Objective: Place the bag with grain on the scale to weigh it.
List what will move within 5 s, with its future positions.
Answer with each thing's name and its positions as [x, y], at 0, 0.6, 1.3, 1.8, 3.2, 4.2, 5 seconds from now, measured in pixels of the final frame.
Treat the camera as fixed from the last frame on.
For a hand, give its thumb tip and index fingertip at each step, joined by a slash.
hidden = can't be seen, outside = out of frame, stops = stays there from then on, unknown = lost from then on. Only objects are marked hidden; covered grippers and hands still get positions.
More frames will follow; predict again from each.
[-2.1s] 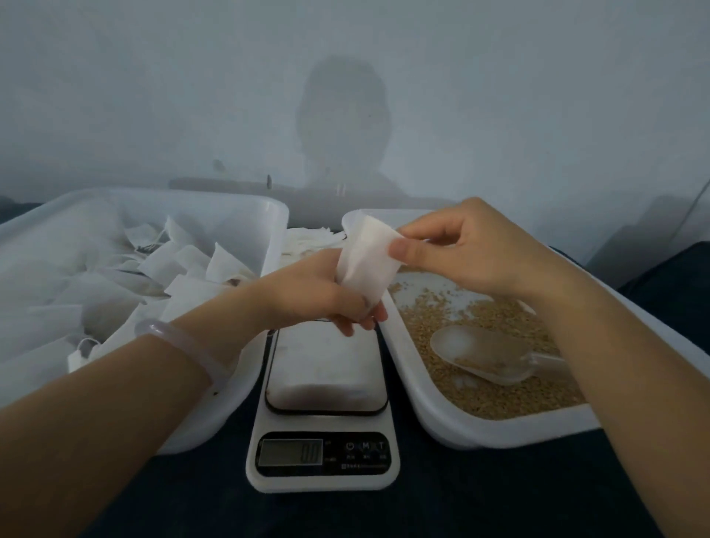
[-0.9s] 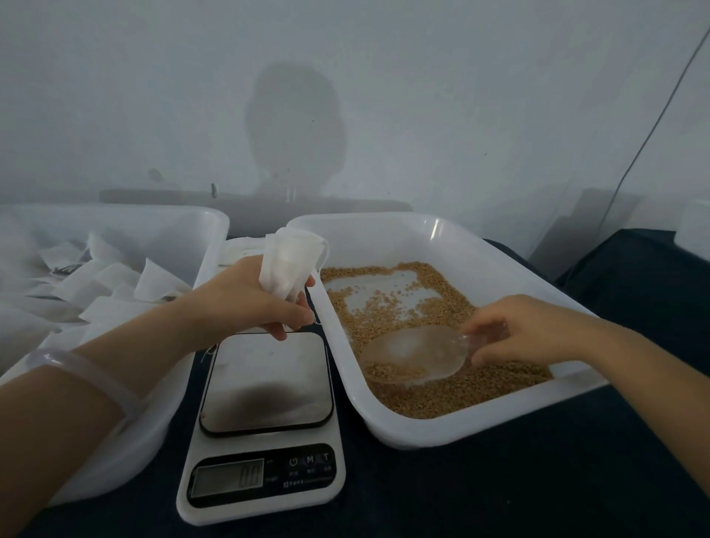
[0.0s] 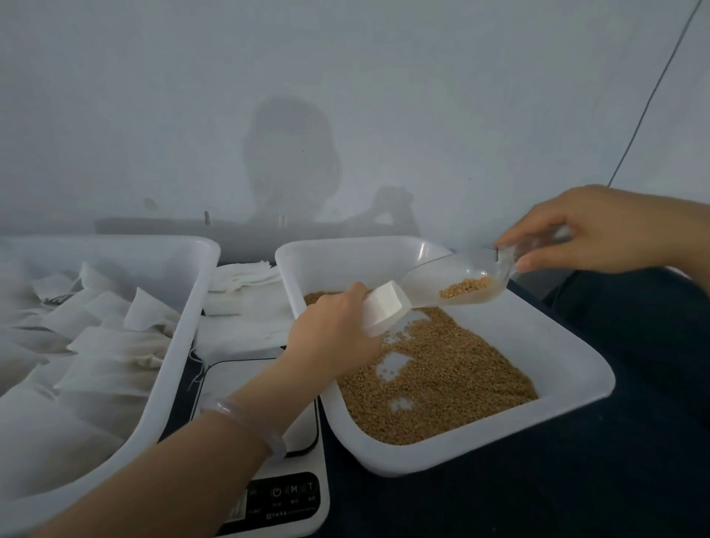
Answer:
clear plastic scoop: [475, 274] [462, 270] [469, 281] [424, 371] hidden hidden hidden
white drawstring filter bag: [379, 311] [378, 314] [374, 312] [300, 272] [226, 387] [227, 384] [219, 357]
left hand: [378, 326]/[367, 303] [381, 327]/[368, 302] [380, 322]/[371, 305] [338, 349]/[348, 295] [260, 379]/[233, 375] [254, 378]/[253, 348] [252, 354]/[234, 351]
right hand: [515, 269]/[489, 249] [494, 264]/[474, 245] [503, 285]/[485, 268] [449, 385]/[444, 366] [241, 380]/[269, 381] [237, 391]/[244, 315] [248, 336]/[248, 291]

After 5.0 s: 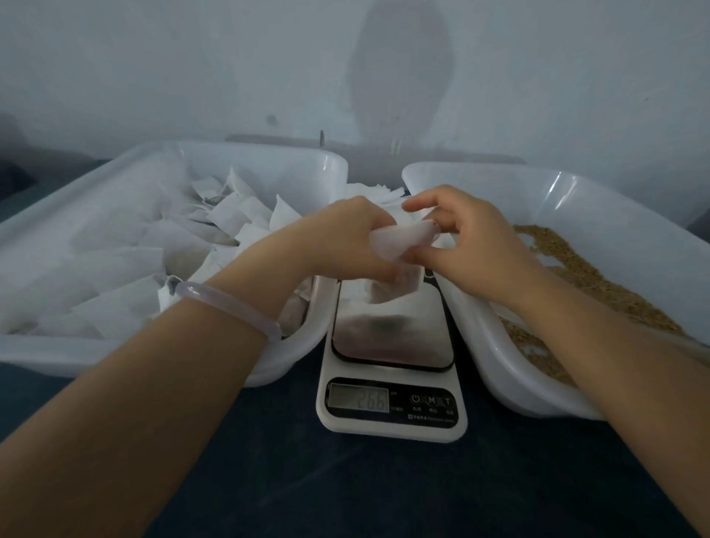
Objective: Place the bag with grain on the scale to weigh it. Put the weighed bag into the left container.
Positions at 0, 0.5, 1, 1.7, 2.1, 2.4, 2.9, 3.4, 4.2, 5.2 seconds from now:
white drawstring filter bag: [395, 257] [287, 190] [262, 202] [271, 212] [276, 218] stops
white drawstring filter bag: hidden hidden hidden hidden hidden hidden [362, 249] [364, 213] [395, 188] [389, 190]
left hand: [398, 268]/[383, 261] [273, 204]/[278, 208] [271, 213]/[265, 208] [311, 179]/[305, 160] [367, 202]/[380, 184] [367, 203]/[378, 185] [345, 186]/[362, 173] [345, 173]/[357, 162] [373, 175]/[381, 184] [381, 185]/[380, 177]
right hand: [397, 248]/[402, 201] [410, 226]/[419, 182] [410, 232]/[415, 193] [381, 229]/[388, 226] [383, 250]/[385, 247] [384, 238]/[381, 235] [365, 247]/[368, 245] [381, 204]/[385, 210] [408, 168]/[408, 168] [410, 161]/[399, 166]

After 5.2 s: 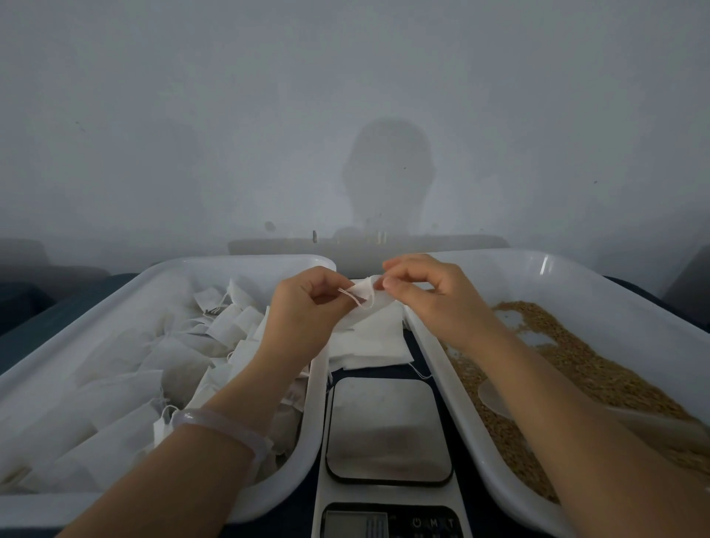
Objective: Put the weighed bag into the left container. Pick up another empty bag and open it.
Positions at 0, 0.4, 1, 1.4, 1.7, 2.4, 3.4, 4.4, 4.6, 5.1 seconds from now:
clear plastic scoop: [555, 410] [555, 410] [555, 410] [555, 410] [555, 410] [555, 410] [560, 391] [605, 410] [618, 391] [701, 329]
white drawstring filter bag: [366, 303] [377, 306] [379, 313] [377, 315] [383, 324] [388, 321] [386, 338] [388, 342] [457, 324] [516, 364]
left hand: [360, 296]/[357, 293] [366, 302]/[368, 302] [393, 321]/[390, 298] [404, 345]/[387, 289] [395, 336]/[396, 285] [412, 358]/[396, 264] [424, 341]/[392, 322] [438, 345]/[395, 322] [515, 338]/[470, 303] [567, 383]/[529, 345]
right hand: [382, 278]/[372, 284] [389, 285]/[377, 297] [387, 321]/[375, 318] [403, 322]/[382, 317] [403, 321]/[376, 332] [398, 318]/[380, 325] [573, 421]/[577, 398] [636, 427]/[609, 399] [653, 403]/[624, 376] outside/[685, 301]

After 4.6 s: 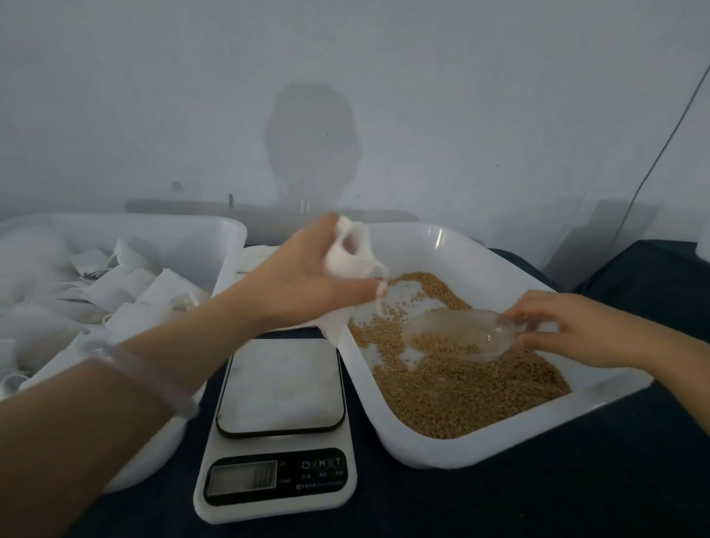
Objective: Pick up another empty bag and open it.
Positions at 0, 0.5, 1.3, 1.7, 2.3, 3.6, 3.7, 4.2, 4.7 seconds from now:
clear plastic scoop: [479, 334] [528, 273] [477, 268] [525, 277] [511, 325] [487, 348] [468, 379] [519, 286] [487, 256]
white drawstring filter bag: [347, 277] [405, 317] [410, 329] [411, 325] [407, 315] [408, 318] [408, 317] [413, 321] [412, 324]
left hand: [396, 289]/[361, 258] [445, 331]/[417, 300] [450, 324]/[406, 301] [441, 308]/[402, 296] [445, 299]/[407, 283] [438, 301]/[398, 295] [435, 298]/[399, 294] [444, 319]/[398, 297] [440, 322]/[398, 301]
right hand: [510, 345]/[492, 325] [573, 282]/[535, 258] [498, 256]/[467, 228] [556, 281]/[536, 256] [544, 334]/[520, 313] [503, 354]/[481, 328] [485, 380]/[463, 355] [565, 292]/[529, 265] [525, 251]/[503, 229]

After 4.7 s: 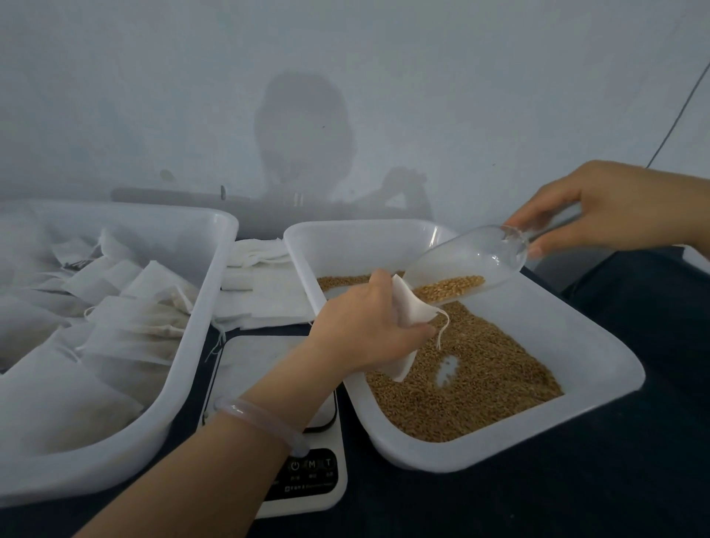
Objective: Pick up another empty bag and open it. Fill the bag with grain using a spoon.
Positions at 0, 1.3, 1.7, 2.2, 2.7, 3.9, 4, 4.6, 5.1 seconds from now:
clear plastic scoop: [486, 255] [405, 354] stops
white drawstring filter bag: [407, 323] [324, 262] [295, 257] [318, 251] [389, 252] [396, 303] [394, 303] [391, 291] [314, 267]
left hand: [435, 321]/[393, 299] [325, 221]/[354, 229] [297, 307]/[299, 292] [306, 306]/[297, 271] [306, 293]/[295, 275] [298, 291]/[293, 282] [297, 291]/[292, 282] [297, 292]/[295, 282] [297, 236]/[310, 232]
right hand: [523, 251]/[502, 229] [326, 277]/[319, 264] [308, 268]/[300, 267] [283, 285]/[285, 281] [365, 286]/[373, 283] [390, 322]/[402, 318] [388, 322]/[402, 318] [364, 300]/[371, 293] [287, 300]/[272, 253]

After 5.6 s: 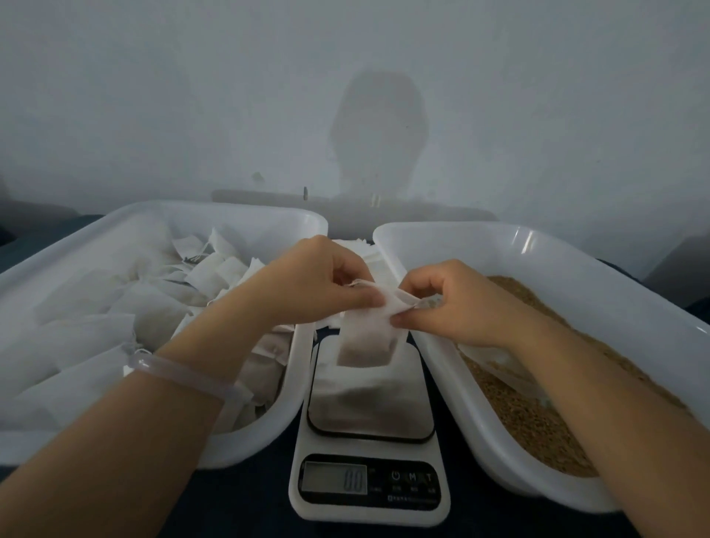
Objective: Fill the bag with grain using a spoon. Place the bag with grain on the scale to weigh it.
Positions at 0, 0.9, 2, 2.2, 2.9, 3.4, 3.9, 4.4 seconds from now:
clear plastic scoop: [514, 374] [514, 374] [514, 374] [514, 374] [514, 374] [700, 325] outside outside
white drawstring filter bag: [371, 324] [377, 340] [375, 339] [384, 308] [395, 262] [490, 258] [502, 289] [505, 302]
left hand: [383, 296]/[375, 305] [374, 349]/[377, 314] [372, 322]/[359, 320] [401, 309]/[375, 285] [404, 314]/[400, 301] [477, 296]/[479, 261] [493, 318]/[489, 294] [496, 324]/[488, 297]
right hand: [385, 322]/[390, 318] [382, 353]/[373, 304] [367, 347]/[369, 322] [388, 252]/[402, 297] [590, 414]/[582, 393] [685, 343]/[664, 307] outside outside/[688, 196]

